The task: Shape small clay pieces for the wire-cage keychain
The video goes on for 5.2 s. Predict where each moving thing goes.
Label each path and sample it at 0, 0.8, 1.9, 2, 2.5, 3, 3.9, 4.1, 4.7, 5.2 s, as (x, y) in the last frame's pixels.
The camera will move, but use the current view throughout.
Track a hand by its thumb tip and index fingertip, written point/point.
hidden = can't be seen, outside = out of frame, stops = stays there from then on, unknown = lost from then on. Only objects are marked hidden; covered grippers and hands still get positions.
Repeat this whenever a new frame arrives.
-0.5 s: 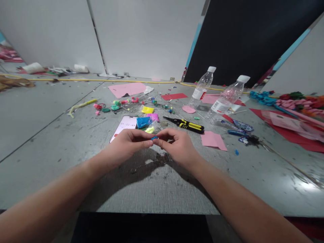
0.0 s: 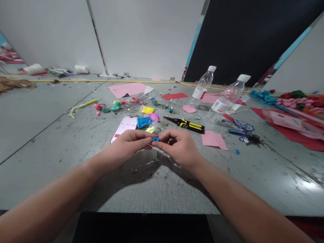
left hand: (156, 141)/(157, 140) (155, 137)/(153, 140) (155, 143)/(153, 145) (154, 140)/(151, 141) (156, 145)/(155, 144) (155, 145)/(157, 143) (158, 144)/(159, 141) (158, 145)/(155, 145) stops
right hand: (148, 142)/(159, 145) (149, 142)/(157, 149) (153, 141)/(153, 147) (154, 139)/(154, 145) (150, 141)/(156, 144) (147, 142)/(159, 145) (148, 141)/(160, 142) (149, 145)/(156, 145) (146, 145)/(153, 146) (147, 150)/(150, 150)

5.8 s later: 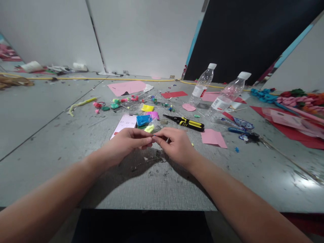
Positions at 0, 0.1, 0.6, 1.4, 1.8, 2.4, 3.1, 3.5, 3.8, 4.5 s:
right hand: (151, 137)/(151, 143) (151, 138)/(150, 143) (156, 134)/(153, 138) (150, 138)/(151, 143) (150, 134)/(154, 140) (152, 137)/(153, 140) (150, 137)/(155, 139) (156, 133)/(158, 139) (151, 133)/(157, 133) (154, 133)/(157, 132)

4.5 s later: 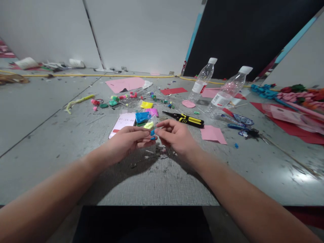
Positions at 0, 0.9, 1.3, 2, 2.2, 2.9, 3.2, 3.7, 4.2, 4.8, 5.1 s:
left hand: (154, 136)/(155, 134) (157, 138)/(151, 134) (158, 142)/(151, 144) (154, 138)/(151, 136) (154, 137)/(151, 136) (154, 136)/(149, 137) (153, 132)/(149, 138) (153, 137)/(149, 140) (151, 136)/(147, 137) stops
right hand: (154, 130)/(157, 129) (149, 139)/(149, 140) (156, 128)/(154, 129) (153, 132)/(151, 131) (148, 131)/(153, 130) (152, 130)/(153, 134) (142, 139)/(153, 139) (151, 128)/(151, 131) (147, 136)/(147, 139) (140, 137)/(149, 137) (147, 132)/(150, 134)

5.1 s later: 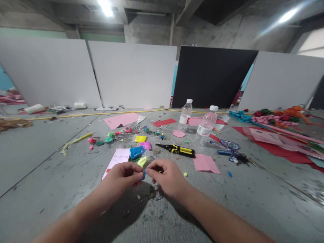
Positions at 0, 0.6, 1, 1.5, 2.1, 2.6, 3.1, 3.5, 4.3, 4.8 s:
small blue clay piece: (144, 175) (147, 174) (141, 173) (141, 171) (142, 183) (142, 178) (143, 173) (143, 169) (149, 169) (148, 173)
small pale yellow clay ball: (185, 174) (185, 174) (175, 174) (164, 174) (149, 173) (147, 177) hidden hidden (164, 172) (164, 172)
left hand: (147, 176)/(144, 176) (149, 176)/(146, 176) (145, 175)/(143, 169) (145, 171)/(141, 166) (150, 174)/(147, 180) (147, 178)/(143, 186) (147, 170)/(143, 172) (147, 174)/(144, 167) (150, 176)/(148, 174) (150, 178)/(149, 177)
right hand: (143, 171)/(146, 173) (140, 180)/(149, 180) (166, 165)/(169, 168) (174, 164)/(172, 163) (146, 175)/(143, 170) (146, 180)/(137, 178) (161, 169)/(160, 171) (150, 172)/(148, 171) (151, 168)/(145, 169) (146, 174)/(143, 173)

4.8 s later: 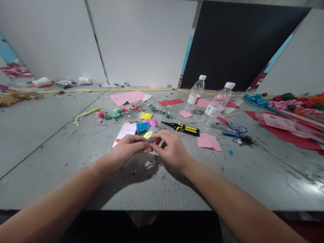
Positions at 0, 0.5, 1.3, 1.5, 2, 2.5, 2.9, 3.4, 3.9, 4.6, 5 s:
small blue clay piece: (151, 142) (150, 145) (148, 150) (151, 147) (152, 142) (152, 143) (152, 144) (152, 145) (150, 148) (150, 145) (153, 144)
left hand: (154, 146)/(153, 146) (153, 144)/(150, 148) (153, 147)/(151, 148) (154, 147)/(151, 153) (148, 141)/(144, 135) (153, 148)/(149, 153) (153, 151)/(150, 153) (153, 150)/(154, 150) (154, 155)/(153, 148) (153, 144)/(152, 150) (154, 151)/(150, 155)
right hand: (150, 143)/(147, 143) (148, 147)/(148, 150) (148, 152)/(149, 154) (150, 150)/(150, 151) (153, 143)/(150, 146) (151, 149)/(148, 151) (151, 150)/(149, 152) (156, 143)/(153, 146) (152, 148)/(151, 148) (152, 145)/(151, 144) (156, 141)/(155, 145)

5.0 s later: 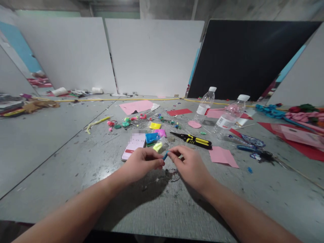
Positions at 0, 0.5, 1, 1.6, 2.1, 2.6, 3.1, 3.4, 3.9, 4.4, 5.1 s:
left hand: (166, 164)/(163, 169) (165, 161)/(165, 164) (167, 165)/(169, 162) (168, 166)/(170, 164) (166, 165)/(164, 167) (166, 162)/(163, 167) (167, 160)/(162, 167) (165, 152)/(164, 163) (164, 155)/(162, 164) (163, 155)/(162, 163) (166, 159)/(163, 164)
right hand: (168, 153)/(167, 157) (165, 157)/(163, 159) (163, 158)/(163, 156) (163, 157)/(164, 155) (166, 153)/(166, 154) (167, 152)/(166, 154) (164, 157)/(164, 159) (163, 157)/(167, 155) (163, 156)/(168, 153) (163, 156)/(167, 154) (161, 159)/(167, 160)

